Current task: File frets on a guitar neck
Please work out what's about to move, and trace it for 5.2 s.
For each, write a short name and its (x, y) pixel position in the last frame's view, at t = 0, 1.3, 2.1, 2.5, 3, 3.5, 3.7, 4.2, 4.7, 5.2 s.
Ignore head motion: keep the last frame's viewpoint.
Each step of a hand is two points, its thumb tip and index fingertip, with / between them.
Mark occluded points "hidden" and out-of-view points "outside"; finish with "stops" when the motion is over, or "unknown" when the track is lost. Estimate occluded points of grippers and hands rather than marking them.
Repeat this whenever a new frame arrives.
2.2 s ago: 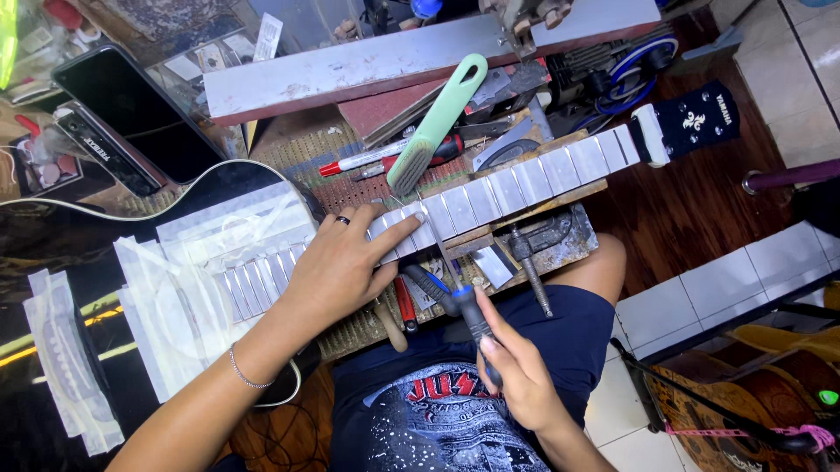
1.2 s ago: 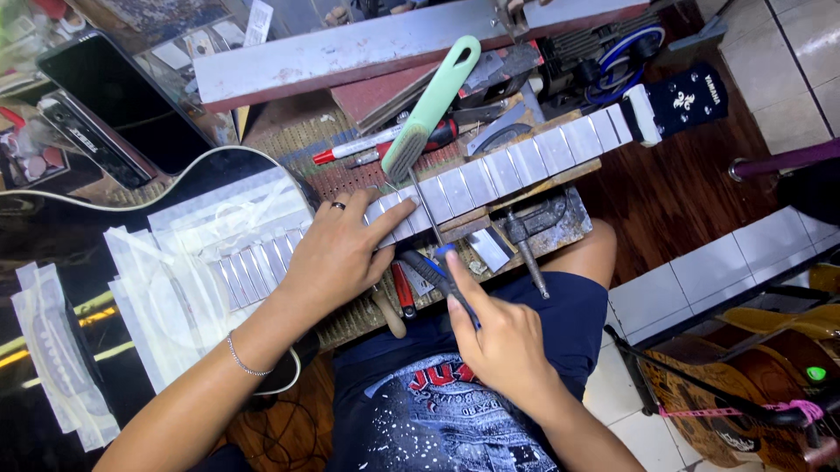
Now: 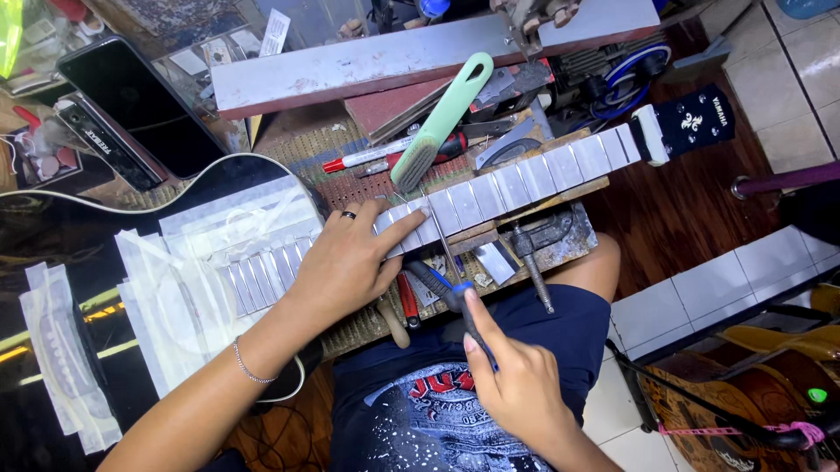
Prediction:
fret file with blue and gray handle: (463, 291) (459, 287) (464, 287) (473, 299) (469, 281) (465, 282) (469, 286) (475, 300) (476, 299) (476, 310)
left hand: (397, 254)/(421, 212) (394, 255)/(418, 213) (397, 252)/(420, 212) (398, 251)/(420, 210) (395, 251)/(421, 213) (399, 248)/(422, 217) (397, 250)/(423, 218) (399, 248)/(424, 221) (400, 247)/(425, 220) (387, 253)/(429, 230)
right hand: (472, 344)/(471, 294) (466, 340)/(466, 291) (478, 338)/(475, 286) (493, 348)/(488, 295) (491, 329)/(484, 277) (480, 334)/(476, 282) (494, 331)/(487, 282) (497, 347)/(494, 295) (496, 347)/(491, 295) (492, 359)/(490, 309)

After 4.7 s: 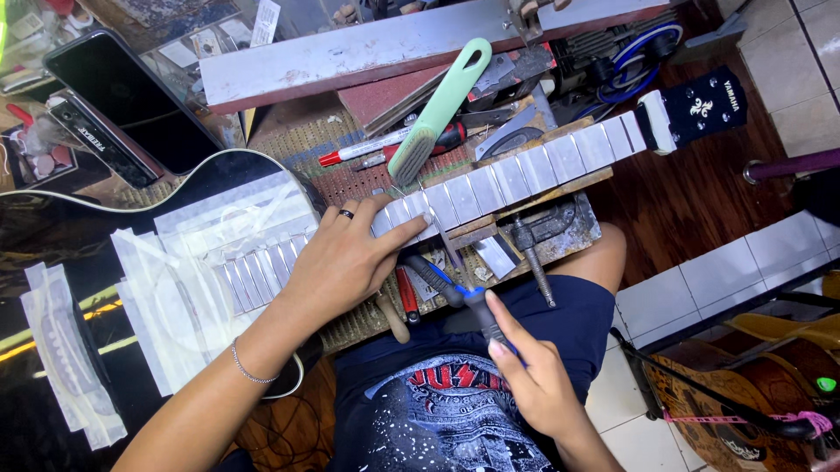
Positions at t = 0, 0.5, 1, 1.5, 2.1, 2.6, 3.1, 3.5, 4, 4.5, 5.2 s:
left hand: (398, 245)/(423, 217) (384, 251)/(427, 227) (388, 253)/(427, 230) (392, 254)/(430, 234) (391, 253)/(432, 230) (392, 255)/(430, 232) (389, 254)/(431, 232) (393, 251)/(420, 233) (396, 254)/(430, 233) stops
right hand: (495, 346)/(491, 293) (491, 357)/(489, 307) (514, 348)/(502, 301) (495, 358)/(494, 309) (480, 337)/(479, 291) (499, 324)/(490, 279) (496, 338)/(488, 291) (478, 353)/(479, 313) stops

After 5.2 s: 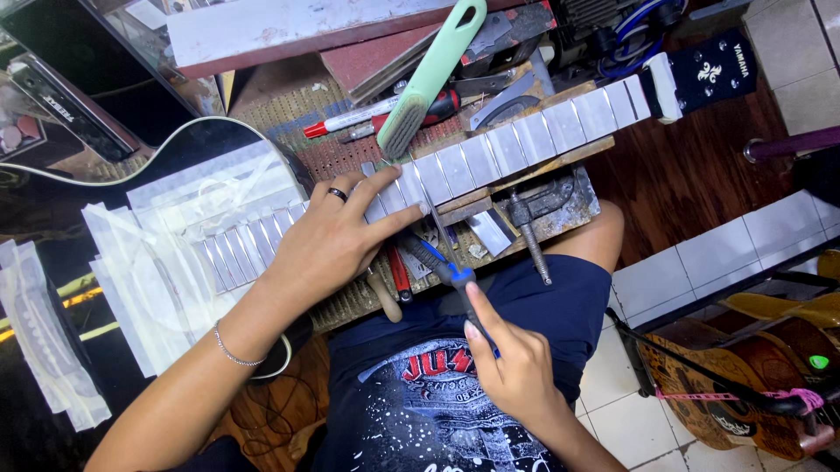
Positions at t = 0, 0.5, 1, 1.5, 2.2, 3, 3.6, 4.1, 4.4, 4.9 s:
fret file with blue and gray handle: (463, 278) (467, 283) (461, 283) (469, 293) (459, 267) (465, 283) (406, 293) (281, 425) (289, 411) (282, 425)
left hand: (382, 229)/(419, 203) (375, 228)/(414, 203) (381, 228)/(418, 205) (378, 227)/(417, 207) (379, 227)/(415, 204) (379, 228)/(417, 204) (314, 271)/(317, 222) (123, 471)/(135, 441) (127, 457)/(131, 429) outside/(151, 451)
right hand: (470, 330)/(473, 289) (482, 334)/(482, 291) (468, 333)/(470, 295) (487, 342)/(484, 298) (479, 316)/(475, 271) (489, 329)/(485, 283) (445, 342)/(425, 281) (364, 401)/(324, 356) (365, 388)/(333, 343) (361, 391)/(325, 352)

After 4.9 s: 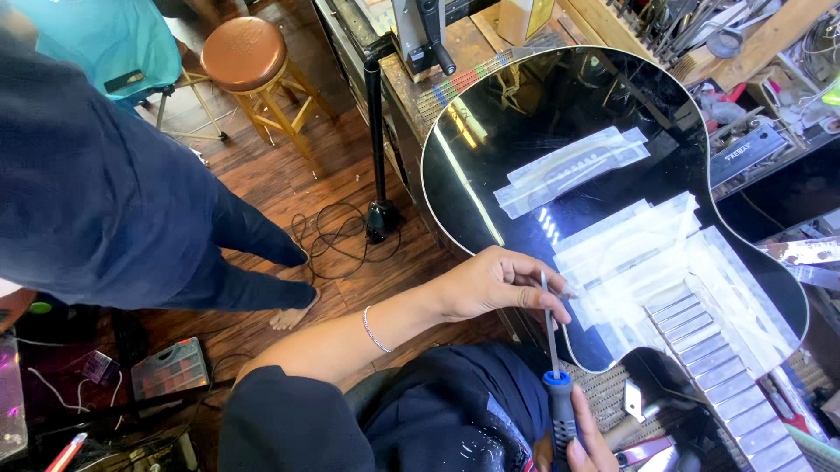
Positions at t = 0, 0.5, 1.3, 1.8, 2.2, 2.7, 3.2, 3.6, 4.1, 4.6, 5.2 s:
fret file with blue and gray handle: (556, 380) (554, 378) (548, 365) (559, 357) (619, 449) outside outside outside outside outside outside
left hand: (552, 303)/(566, 295) (544, 304)/(558, 299) (540, 280)/(554, 273) (559, 285)/(567, 276) (643, 392)/(655, 386) (749, 434)/(753, 431) outside (744, 457)/outside (749, 462)/outside (745, 463)/outside (749, 471)/outside
right hand: (573, 442)/(576, 386) (570, 439)/(572, 383) (544, 438)/(562, 377) (559, 432)/(570, 369) outside/(620, 450) outside outside outside outside outside outside

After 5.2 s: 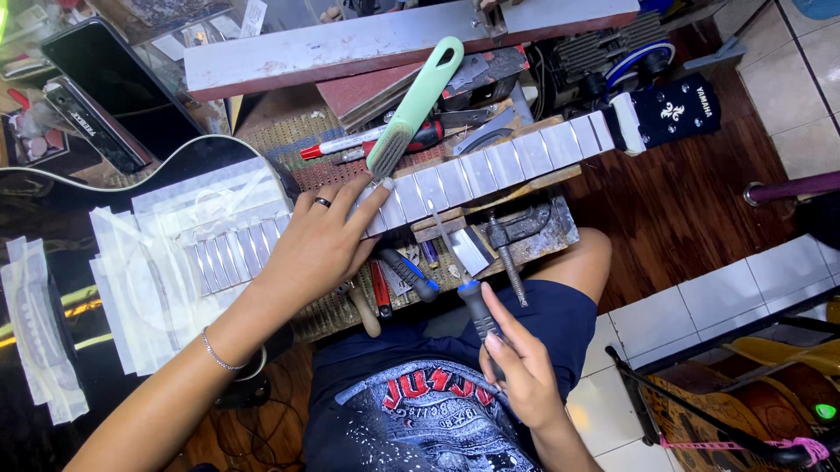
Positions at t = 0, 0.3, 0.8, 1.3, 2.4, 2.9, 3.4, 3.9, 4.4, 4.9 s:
fret file with blue and gray handle: (469, 288) (457, 278) (449, 256) (444, 249) (442, 260) (437, 243) (448, 274) (442, 253) (441, 258) (446, 268)
left hand: (373, 239)/(384, 187) (379, 229)/(410, 194) (381, 230)/(410, 193) (381, 227)/(408, 192) (378, 232)/(406, 190) stops
right hand: (490, 337)/(487, 286) (470, 329)/(469, 276) (465, 308)/(463, 255) (458, 297)/(459, 244) (450, 315)/(453, 266) (442, 299)/(446, 247) (455, 328)/(460, 280) (449, 308)/(452, 257) (448, 312)/(453, 260) (453, 323)/(460, 268)

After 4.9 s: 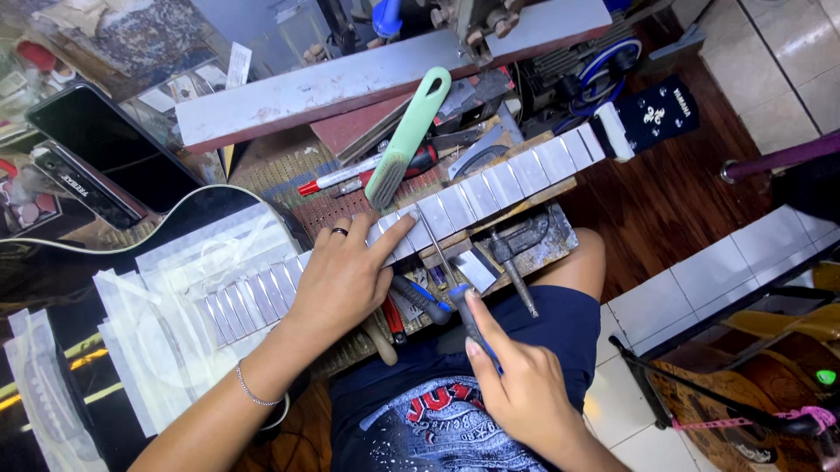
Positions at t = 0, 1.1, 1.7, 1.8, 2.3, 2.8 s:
fret file with blue and gray handle: (459, 292) (458, 294) (466, 288) (472, 306) (462, 283) (468, 289)
right hand: (473, 347)/(473, 291) (473, 347)/(471, 294) (491, 335)/(483, 284) (496, 351)/(489, 302) (491, 325)/(482, 278) (497, 331)/(485, 283)

